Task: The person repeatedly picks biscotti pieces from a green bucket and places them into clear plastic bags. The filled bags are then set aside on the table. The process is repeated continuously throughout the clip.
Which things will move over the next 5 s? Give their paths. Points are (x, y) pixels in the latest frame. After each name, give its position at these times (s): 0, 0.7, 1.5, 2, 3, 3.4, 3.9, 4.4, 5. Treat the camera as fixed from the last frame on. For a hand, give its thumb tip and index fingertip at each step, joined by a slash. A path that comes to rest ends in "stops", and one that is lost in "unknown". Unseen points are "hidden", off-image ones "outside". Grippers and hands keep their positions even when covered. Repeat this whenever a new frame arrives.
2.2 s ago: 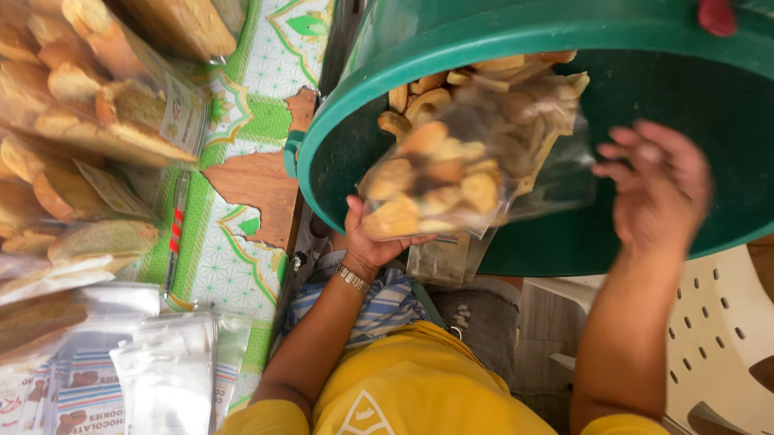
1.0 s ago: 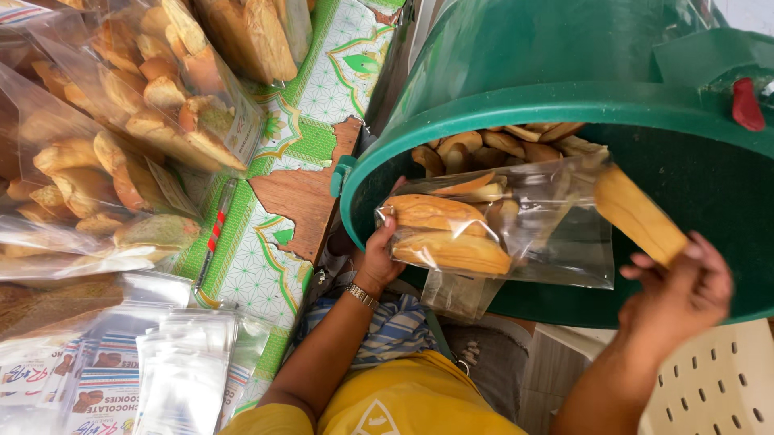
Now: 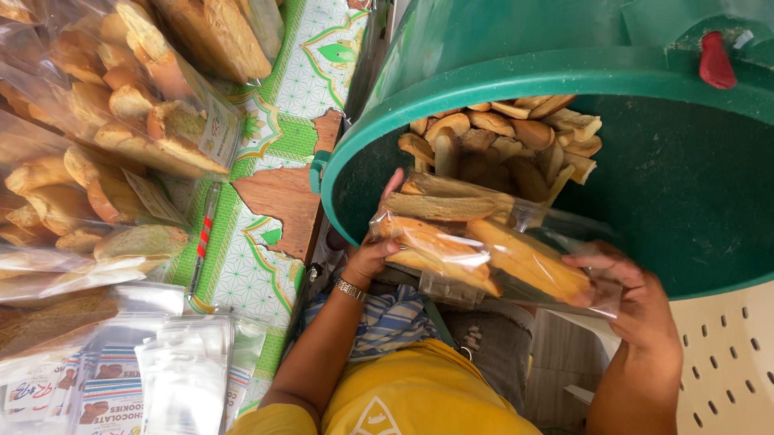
clear bag of biscotti: (472, 245) (474, 249) (495, 252) (495, 263) (340, 255) (309, 261) (327, 241) (363, 307) (377, 319)
flat biscotti slice: (528, 262) (499, 265) (483, 235) hidden hidden hidden hidden hidden hidden
left hand: (397, 248)/(399, 173) (404, 251)/(401, 167) (408, 215)/(422, 181) (425, 269)/(422, 210) (279, 345)/(253, 257) (320, 350)/(233, 235) (312, 348)/(244, 227) (305, 389)/(250, 252) (329, 386)/(257, 264)
right hand: (580, 295)/(579, 264) (557, 296)/(545, 264) (548, 267)/(542, 242) (522, 263)/(518, 244) (381, 296)/(353, 259) (345, 323)/(337, 220) (351, 325)/(337, 225) (338, 330)/(335, 228) (347, 337)/(363, 230)

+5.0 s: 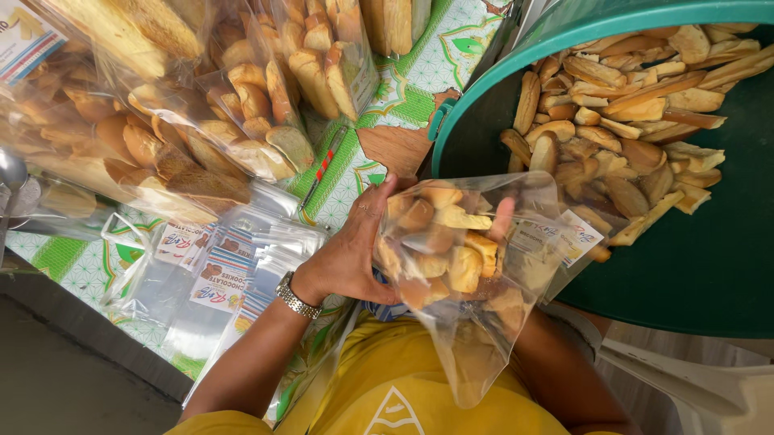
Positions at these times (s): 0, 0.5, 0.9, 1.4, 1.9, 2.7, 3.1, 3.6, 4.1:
clear bag of biscotti: (460, 256) (477, 186) (481, 201) (587, 225) (580, 274) (579, 288) (568, 288) (568, 278) (591, 267)
left hand: (403, 302)/(385, 177) (426, 236)/(423, 139) (411, 201)/(437, 181) (436, 187)/(517, 204) (465, 206)/(504, 187) (484, 232)/(518, 199) (487, 238)/(516, 198) (482, 205)/(510, 211) (468, 204)/(512, 225)
right hand: (429, 266)/(466, 184) (474, 239)/(554, 168) (605, 249)/(656, 134) (752, 149)/(730, 152) (649, 324)/(621, 277) (612, 335)/(607, 301) (632, 315)/(630, 297) (608, 339)/(605, 313) (594, 310)/(602, 283)

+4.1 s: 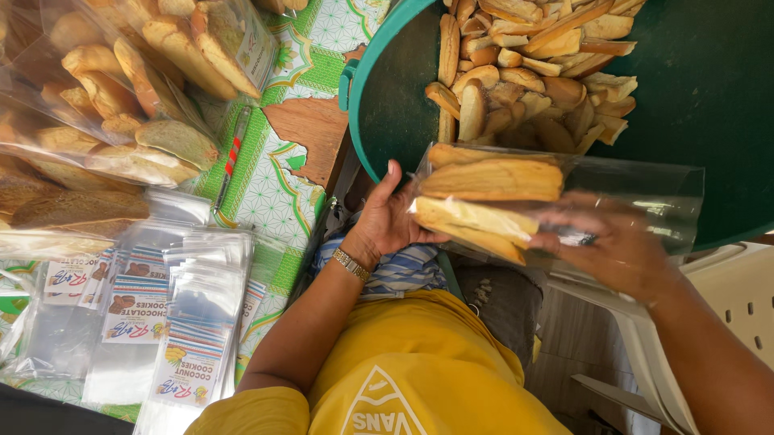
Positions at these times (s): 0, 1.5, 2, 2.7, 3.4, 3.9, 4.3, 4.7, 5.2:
clear bag of biscotti: (526, 208) (472, 179) (468, 175) (461, 176) (465, 170) (438, 143) (441, 199) (446, 225) (456, 240)
left hand: (399, 169)/(448, 181) (384, 171)/(433, 175) (381, 173)/(432, 174) (379, 170)/(430, 174) (383, 171)/(435, 178) (370, 169)/(423, 171) (358, 171)/(397, 160) (341, 179)/(406, 163) (366, 199)/(409, 163)
right hand: (535, 249)/(539, 221) (506, 176)/(470, 128) (492, 168)/(458, 137) (470, 197)/(448, 181) (463, 216)/(450, 212) (493, 189)/(479, 155) (573, 213)/(568, 132) (566, 179)/(544, 158) (584, 180)/(573, 147)

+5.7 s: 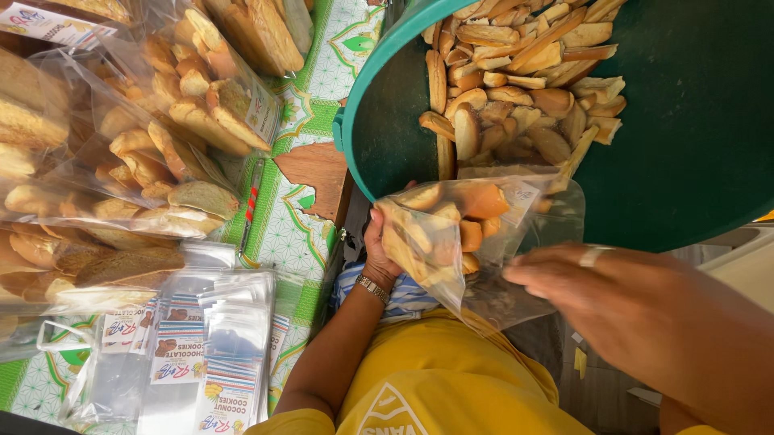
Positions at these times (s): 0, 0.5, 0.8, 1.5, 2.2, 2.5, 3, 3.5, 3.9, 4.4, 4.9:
clear bag of biscotti: (460, 242) (455, 244) (451, 224) (455, 204) (453, 199) (454, 199) (440, 255) (462, 243) (454, 242) (458, 211) (498, 223)
long golden biscotti piece: hidden hidden hidden hidden hidden hidden hidden hidden hidden (652, 154) (601, 220)
left hand: (369, 207)/(417, 186) (381, 202)/(423, 198) (384, 198)/(422, 191) (388, 198)/(429, 190) (385, 198)/(427, 192) (388, 199)/(430, 193) (358, 206)/(414, 189) (377, 186)/(426, 184) (371, 191)/(419, 189) (355, 192)/(398, 170) (403, 267)/(397, 175)
right hand: (561, 306)/(519, 261) (468, 224)/(450, 201) (448, 245)/(409, 252) (461, 211)/(425, 202) (452, 202)/(458, 199) (437, 214)/(428, 207) (600, 83)/(584, 82) (551, 64)/(555, 58) (557, 50)/(563, 40) (723, 161)/(733, 151) (672, 235)/(651, 227)

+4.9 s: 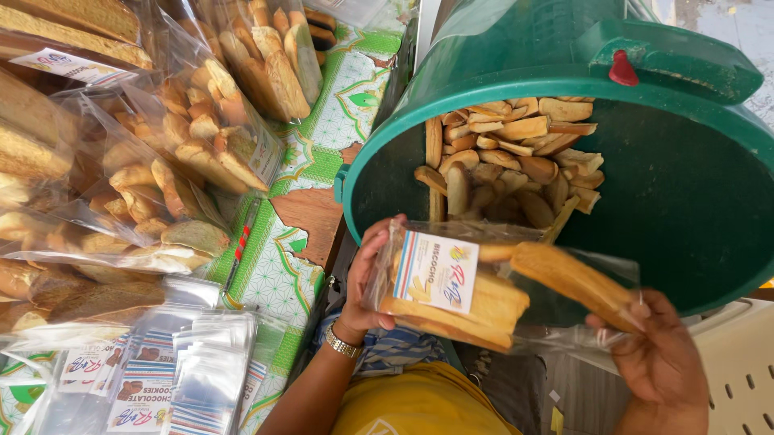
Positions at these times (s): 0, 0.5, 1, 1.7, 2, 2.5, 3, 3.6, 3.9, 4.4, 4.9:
clear bag of biscotti: (484, 288) (480, 309) (451, 268) (459, 280) (467, 272) (472, 290) (469, 292) (466, 291) (452, 235) (248, 245) (258, 223)
long golden biscotti piece: (578, 285) (521, 314) (557, 316) (553, 296) (569, 298) (496, 309) (519, 304) hidden hidden hidden hidden
left hand: (390, 325)/(389, 232) (396, 343)/(411, 247) (350, 264)/(368, 213) (360, 246)/(397, 220) (372, 234)/(406, 225) (394, 240)/(419, 227) (396, 246)/(422, 233) (387, 242)/(422, 241) (358, 241)/(412, 239) (181, 282)/(205, 242) (304, 289)/(217, 227)
right hand: (643, 306)/(623, 297) (576, 327)/(549, 311) (637, 330)/(610, 308) (636, 325)/(627, 309) (640, 326)/(627, 310) (568, 337)/(544, 313) (585, 337)/(569, 319) (579, 307)/(560, 291) (544, 307)/(570, 230) (306, 282)/(309, 193) (316, 240)/(308, 183)

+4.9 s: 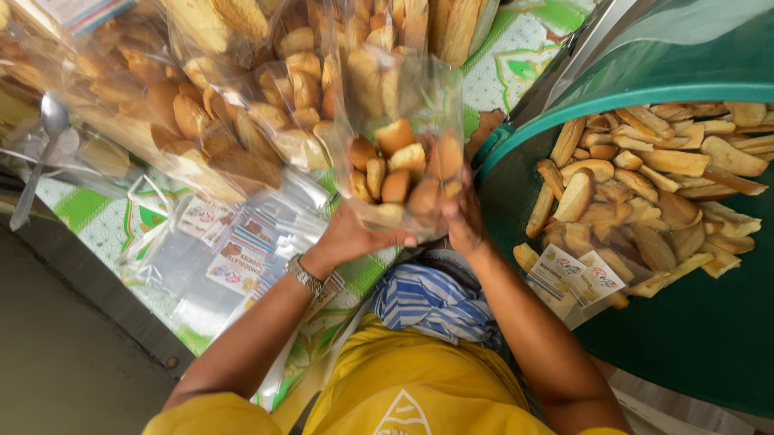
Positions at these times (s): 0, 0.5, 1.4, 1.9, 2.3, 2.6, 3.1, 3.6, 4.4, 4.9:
clear bag of biscotti: (399, 157) (364, 97) (345, 57) (315, 43) (332, 52) (346, 80) stops
empty clear labelled bag: (587, 284) (587, 284) (587, 284) (587, 284) (587, 284) (587, 284) (587, 284) (587, 284) (608, 240) (607, 270)
left hand: (406, 239)/(349, 142) (368, 164)/(293, 110) (349, 154)/(392, 129) (346, 164)/(388, 126) (327, 103)/(298, 3) (314, 88)/(282, 8) (461, 176)/(490, 152) (601, 159)/(604, 157) (595, 229)/(596, 206) (594, 183)/(572, 217)
right hand: (451, 199)/(455, 136) (389, 183)/(416, 138) (371, 181)/(389, 125) (379, 190)/(391, 135) (385, 185)/(400, 136) (390, 188)/(401, 142) (492, 267)/(485, 236) (627, 315)/(649, 308) (627, 245)/(632, 228) (612, 209)/(605, 219)

